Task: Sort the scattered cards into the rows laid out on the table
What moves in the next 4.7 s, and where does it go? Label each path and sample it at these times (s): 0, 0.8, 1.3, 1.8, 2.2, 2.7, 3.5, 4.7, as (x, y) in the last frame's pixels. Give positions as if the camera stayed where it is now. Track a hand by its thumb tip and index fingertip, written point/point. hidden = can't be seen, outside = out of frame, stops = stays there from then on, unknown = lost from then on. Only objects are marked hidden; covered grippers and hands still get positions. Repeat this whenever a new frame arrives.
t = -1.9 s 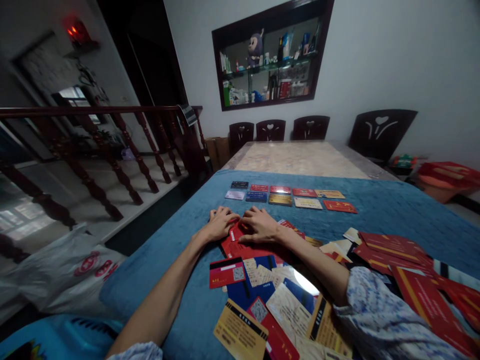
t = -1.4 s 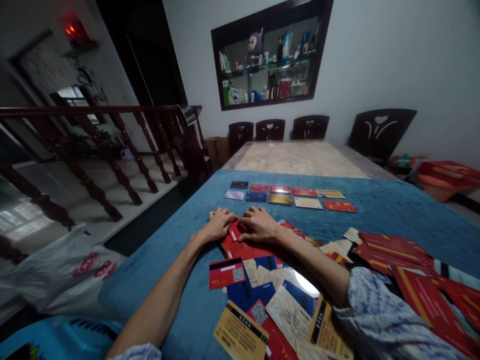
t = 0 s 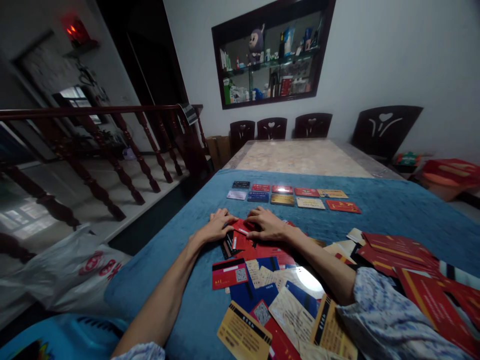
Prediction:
red card with gold emblem: (241, 228) (239, 215) (241, 215) (241, 214) (241, 210) (245, 207) (264, 211) (297, 203)
left hand: (233, 227)/(240, 222) (225, 215)/(236, 212) (228, 215)/(237, 209) (231, 218)/(235, 212) (230, 215)/(235, 208) (235, 216)/(238, 202) (250, 219)/(256, 204) (281, 212)/(287, 202)
right hand: (245, 238)/(244, 226) (249, 213)/(251, 219) (253, 214)/(248, 209) (254, 220)/(246, 209) (254, 218)/(246, 203) (255, 210)/(248, 198) (273, 220)/(268, 203) (305, 213)/(302, 206)

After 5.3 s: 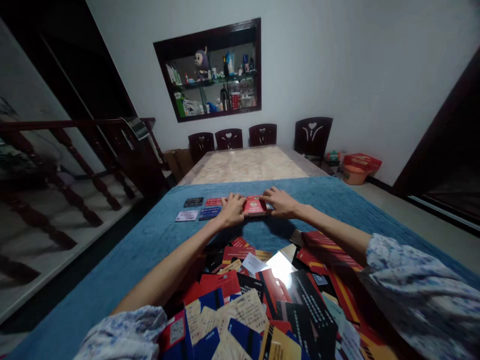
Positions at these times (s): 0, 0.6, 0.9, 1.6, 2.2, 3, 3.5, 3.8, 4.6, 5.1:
red card with gold emblem: hidden hidden hidden hidden hidden hidden (189, 273) (189, 273) (192, 273) (193, 262)
left hand: (246, 214)/(248, 205) (252, 204)/(251, 200) (249, 204)/(251, 202) (249, 205)/(252, 202) (238, 205)/(242, 200) (204, 239)/(210, 235) (180, 263)/(179, 261) (180, 273)/(175, 270) (183, 268)/(191, 264) (183, 266)/(197, 250)
right hand: (268, 212)/(259, 203) (268, 203)/(265, 198) (269, 202)/(264, 199) (270, 203)/(262, 199) (265, 201)/(258, 194) (242, 217)/(238, 219) (202, 251)/(198, 253) (204, 261)/(188, 261) (199, 258)/(192, 257) (199, 250)/(198, 246)

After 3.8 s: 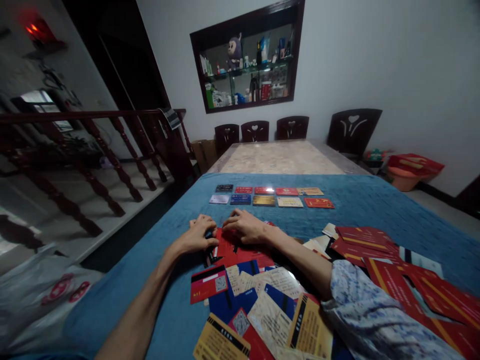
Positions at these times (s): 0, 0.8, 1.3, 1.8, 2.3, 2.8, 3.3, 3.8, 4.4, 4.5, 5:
red card with gold emblem: (227, 244) (227, 244) (227, 236) (226, 234) (227, 232) (223, 227) (224, 226) (225, 221) (225, 219) stops
left hand: (217, 242)/(213, 239) (219, 239)/(225, 237) (218, 238)/(229, 227) (220, 233)/(226, 225) (220, 232)/(225, 229) (217, 232)/(223, 228) (215, 225)/(222, 225) (214, 224)/(220, 217) (214, 227)/(220, 214) (213, 225)/(219, 213) (215, 227)/(218, 210)
right hand: (237, 237)/(222, 234) (232, 233)/(225, 232) (232, 227)/(230, 224) (224, 244)/(229, 229) (229, 237)/(230, 227) (228, 229)/(231, 227) (231, 222)/(231, 222) (237, 218)/(229, 213) (239, 222)/(229, 212) (238, 222)/(228, 211) (236, 222)/(229, 207)

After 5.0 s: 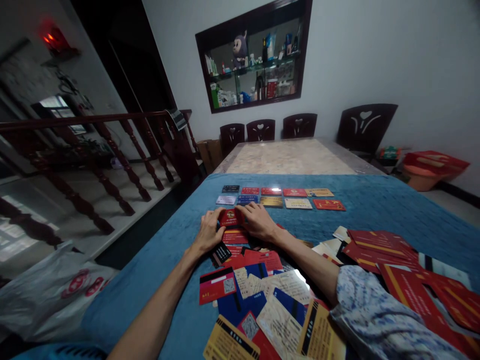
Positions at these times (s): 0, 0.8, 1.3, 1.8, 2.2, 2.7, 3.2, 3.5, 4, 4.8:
red card with gold emblem: (229, 217) (233, 218) (249, 218) (266, 212) (278, 207) (290, 201) (294, 194) stops
left hand: (222, 227)/(225, 211) (226, 226)/(230, 212) (241, 226)/(244, 214) (257, 220)/(261, 208) (269, 216)/(273, 205) (281, 207)/(283, 200) (287, 201)/(286, 195) (289, 198)/(287, 193) stops
right hand: (243, 223)/(235, 208) (248, 223)/(240, 209) (263, 226)/(254, 210) (280, 220)/(273, 210) (293, 216)/(285, 206) (304, 208)/(294, 198) (306, 202)/(300, 194) (306, 198)/(300, 191) (305, 194)/(300, 189) (309, 194)/(301, 192)

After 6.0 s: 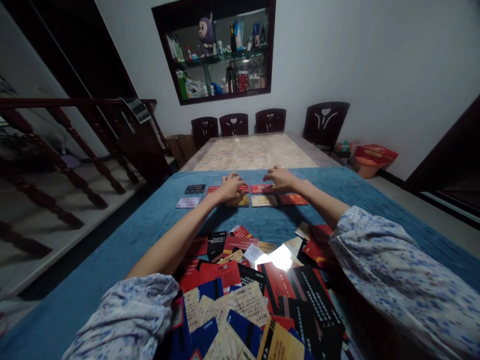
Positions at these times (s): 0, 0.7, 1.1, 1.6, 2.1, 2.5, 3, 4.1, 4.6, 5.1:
red card with white text: hidden (196, 247) (196, 247) (196, 247) (195, 249) (193, 244) (195, 231) (197, 226) (192, 229) (193, 229)
left hand: (241, 193)/(247, 188) (208, 216)/(216, 211) (188, 235)/(196, 232) (182, 250)/(188, 246) (187, 254)/(191, 250) (186, 252)/(191, 245) (180, 238)/(187, 236) (185, 238)/(191, 236) (177, 236)/(184, 228) (178, 233)/(180, 233)
right hand: (268, 188)/(263, 182) (240, 198)/(237, 201) (216, 218)/(212, 221) (202, 244)/(202, 239) (204, 257)/(202, 246) (201, 248)/(201, 246) (206, 236)/(205, 238) (200, 224)/(199, 224) (195, 225)/(193, 223) (208, 232)/(197, 227)

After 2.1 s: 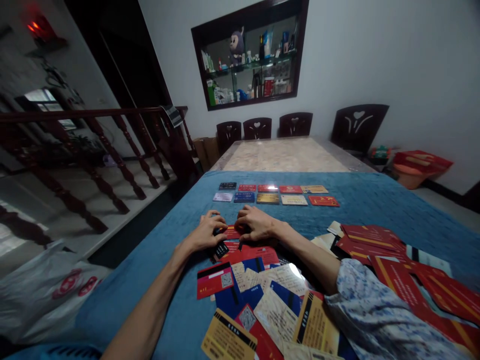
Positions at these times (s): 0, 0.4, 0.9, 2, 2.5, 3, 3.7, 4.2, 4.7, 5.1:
red card with white text: (232, 234) (230, 230) (231, 220) (234, 215) (231, 216) stops
left hand: (227, 236)/(229, 234) (226, 235)/(229, 230) (220, 224)/(225, 223) (223, 224)/(228, 223) (221, 220)/(226, 214) (220, 218)/(222, 218) (218, 222)/(223, 216) (218, 225)/(223, 216) (220, 226)/(224, 214) (223, 226)/(225, 212)
right hand: (241, 241)/(239, 232) (239, 233)/(238, 231) (242, 224)/(241, 226) (239, 212)/(237, 212) (235, 213)/(232, 211) (244, 221)/(235, 216) (247, 219)/(237, 212) (245, 221)/(237, 211) stops

